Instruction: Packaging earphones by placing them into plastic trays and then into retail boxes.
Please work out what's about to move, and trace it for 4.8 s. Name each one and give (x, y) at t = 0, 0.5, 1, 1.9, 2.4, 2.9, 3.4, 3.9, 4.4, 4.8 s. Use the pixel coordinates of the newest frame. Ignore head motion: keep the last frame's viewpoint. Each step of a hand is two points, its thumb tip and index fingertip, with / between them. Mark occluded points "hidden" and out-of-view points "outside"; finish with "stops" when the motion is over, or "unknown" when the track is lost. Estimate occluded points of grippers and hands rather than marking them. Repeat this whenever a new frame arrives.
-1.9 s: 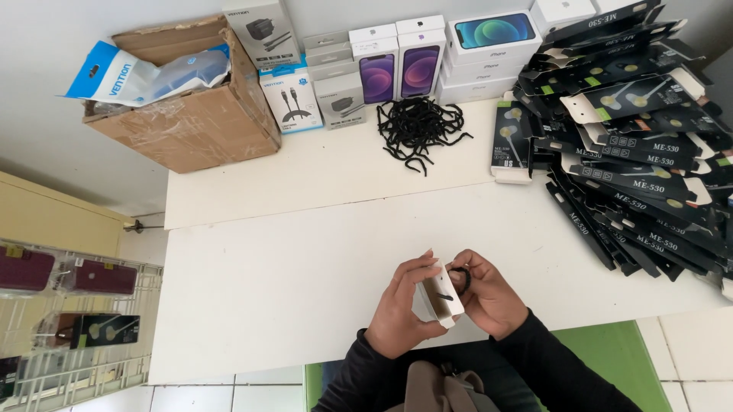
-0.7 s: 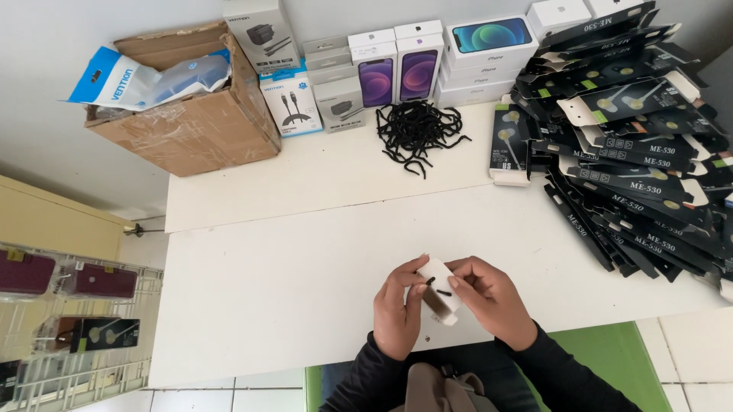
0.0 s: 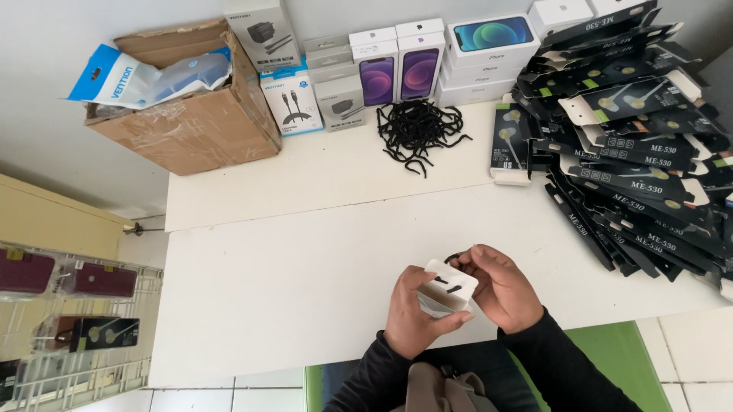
left hand: (469, 316)/(431, 275) (447, 293)/(436, 271) (438, 293)/(415, 281) (419, 291)/(414, 275) (425, 295)/(422, 284) (419, 253)/(413, 250) (415, 230)/(413, 226) (419, 229)/(417, 223) stops
right hand: (474, 248)/(465, 261) (456, 272)/(456, 264) (463, 273)/(455, 262) (455, 290)/(454, 284) (448, 296)/(452, 279) (435, 256)/(440, 246) (428, 250)/(436, 242) (427, 249)/(436, 241) (426, 249)/(430, 234) (426, 249)/(430, 233)

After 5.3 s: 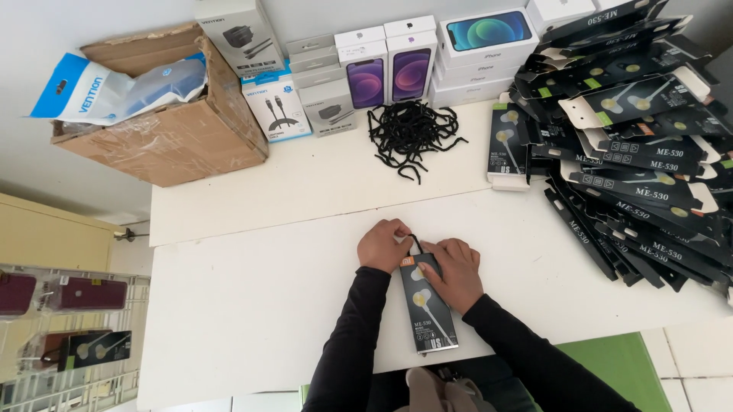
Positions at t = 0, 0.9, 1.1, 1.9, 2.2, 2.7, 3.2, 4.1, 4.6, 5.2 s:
black earphone box with cord loop: (428, 303) (430, 306) (428, 307) (425, 303) (409, 305) (413, 298) (409, 297) (412, 301) (402, 295) (408, 285)
left hand: (409, 240)/(408, 237) (451, 358)/(419, 292) (450, 359)/(420, 296) (443, 350)/(429, 306) (428, 348)/(398, 303) (444, 343)/(409, 290) (422, 343)/(399, 291) (433, 342)/(409, 297) (409, 325)/(390, 293) (436, 327)/(409, 287)
right hand: (421, 264)/(423, 246) (430, 259)/(430, 249) (427, 320)/(432, 245) (431, 245)/(441, 247) (427, 265)/(433, 248) (411, 272)/(431, 252) (420, 262)/(436, 246) (415, 243)/(433, 248) (428, 279)/(432, 252) (418, 259)/(424, 230)

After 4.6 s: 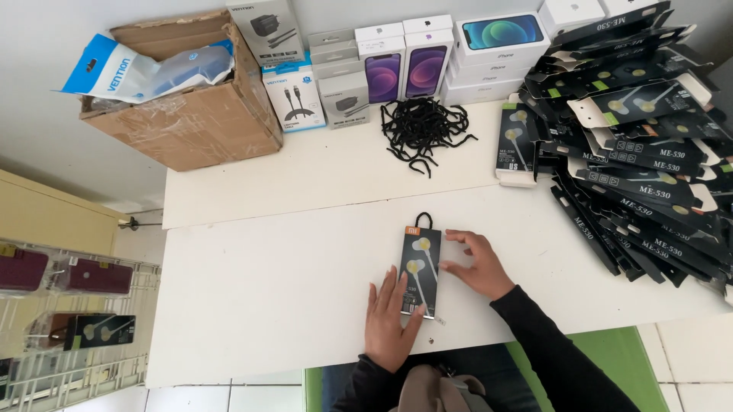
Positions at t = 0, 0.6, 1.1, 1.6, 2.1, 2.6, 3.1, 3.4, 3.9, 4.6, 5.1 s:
black earphone box with cord loop: (420, 272) (423, 271) (424, 271) (379, 270) (256, 283) (234, 285) (217, 277) (238, 288) stops
flattened black earphone box with open flaps: (639, 187) (639, 187) (639, 187) (639, 187) (639, 187) (639, 187) (639, 187) (639, 187) (639, 187) (677, 174) (676, 182)
left hand: (423, 306)/(406, 275) (448, 311)/(423, 270) (447, 308)/(424, 268) (384, 317)/(372, 281) (250, 324)/(235, 293) (226, 317)/(213, 287) (261, 315)/(234, 280) (368, 284)/(370, 251) (499, 256)/(520, 238) (658, 171)/(622, 151) (640, 182)/(608, 169)
right hand: (441, 264)/(445, 239) (431, 245)/(437, 218) (439, 226)/(431, 225) (381, 239)/(382, 229) (247, 254)/(246, 241) (225, 253)/(226, 240) (283, 267)/(281, 258) (370, 270)/(367, 266) (506, 251)/(503, 253) (641, 185)/(650, 165) (656, 190)/(658, 182)

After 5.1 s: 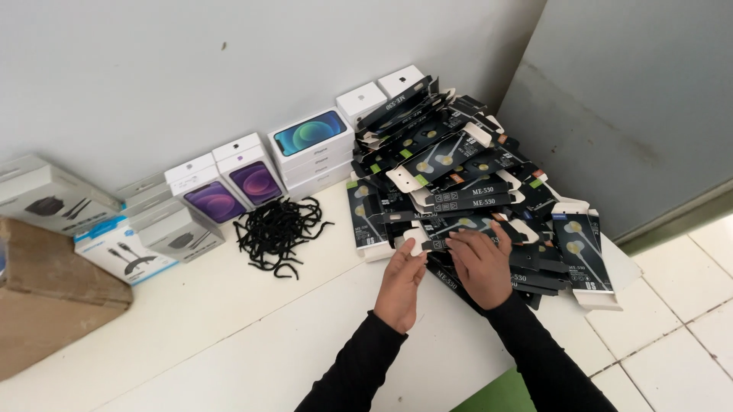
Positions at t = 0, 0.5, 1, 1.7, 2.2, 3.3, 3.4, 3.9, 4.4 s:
flattened black earphone box with open flaps: (460, 237) (358, 334) (295, 391) (299, 374) (303, 372) (304, 371) (305, 371) (298, 372) (302, 380)
left hand: (423, 254)/(410, 240) (311, 349)/(294, 339) (267, 390)/(236, 360) outside/(266, 392) outside/(272, 387) outside/(274, 387) outside/(274, 385) outside/(268, 386) outside/(276, 384)
right hand: (449, 249)/(446, 242) (380, 370)/(372, 365) outside (292, 409)/(298, 403) (262, 339)/(278, 327) (290, 338)/(313, 322) (288, 326)/(309, 308) (302, 347)/(304, 341) (317, 383)/(311, 365)

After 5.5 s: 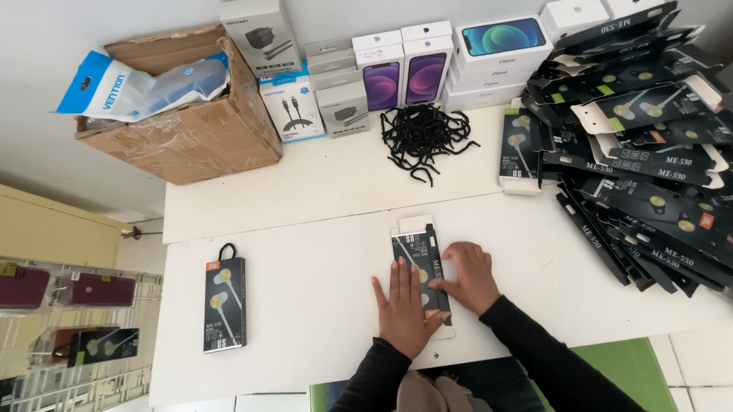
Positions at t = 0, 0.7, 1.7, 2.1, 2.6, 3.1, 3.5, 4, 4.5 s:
left hand: (450, 311)/(414, 267) (449, 312)/(414, 266) (449, 311)/(411, 265) (449, 313)/(412, 266) (448, 313)/(411, 266) (451, 314)/(413, 268) (442, 311)/(419, 268) (417, 311)/(408, 280) (425, 327)/(407, 278)
right hand: (427, 283)/(446, 260) (410, 242)/(432, 219) (426, 280)/(435, 248) (429, 282)/(444, 246) (421, 230)/(437, 207) (441, 270)/(440, 258) (442, 296)/(432, 270) (425, 301)/(419, 277) (436, 314)/(436, 276)

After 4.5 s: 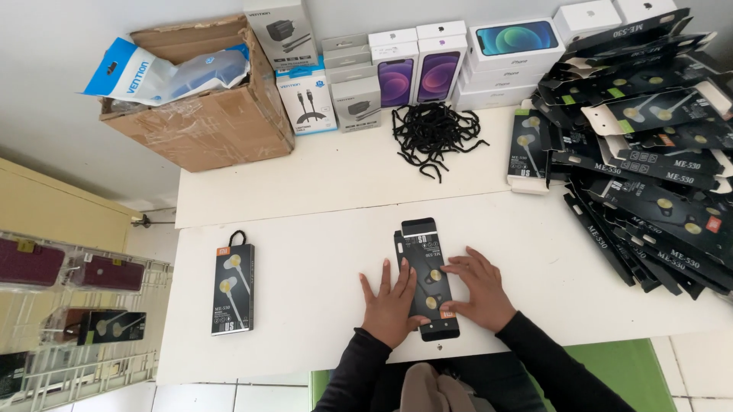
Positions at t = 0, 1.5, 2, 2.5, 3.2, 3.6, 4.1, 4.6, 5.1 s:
flattened black earphone box with open flaps: (427, 279) (428, 281) (444, 285) (433, 279) (435, 280) (435, 280) (438, 275) stops
left hand: (429, 320)/(413, 271) (429, 300)/(409, 261) (428, 296)/(416, 259) (424, 286)/(411, 264) (438, 311)/(422, 263) (439, 310)/(421, 263) (439, 300)/(421, 252) (416, 301)/(430, 295) (434, 291)/(428, 261)
right hand: (440, 307)/(442, 269) (449, 278)/(444, 263) (456, 279)/(468, 270) (442, 268)/(450, 248) (442, 286)/(445, 257) (441, 259)/(442, 237) (449, 272)/(470, 230) (462, 293)/(462, 293) (452, 290)/(453, 265)

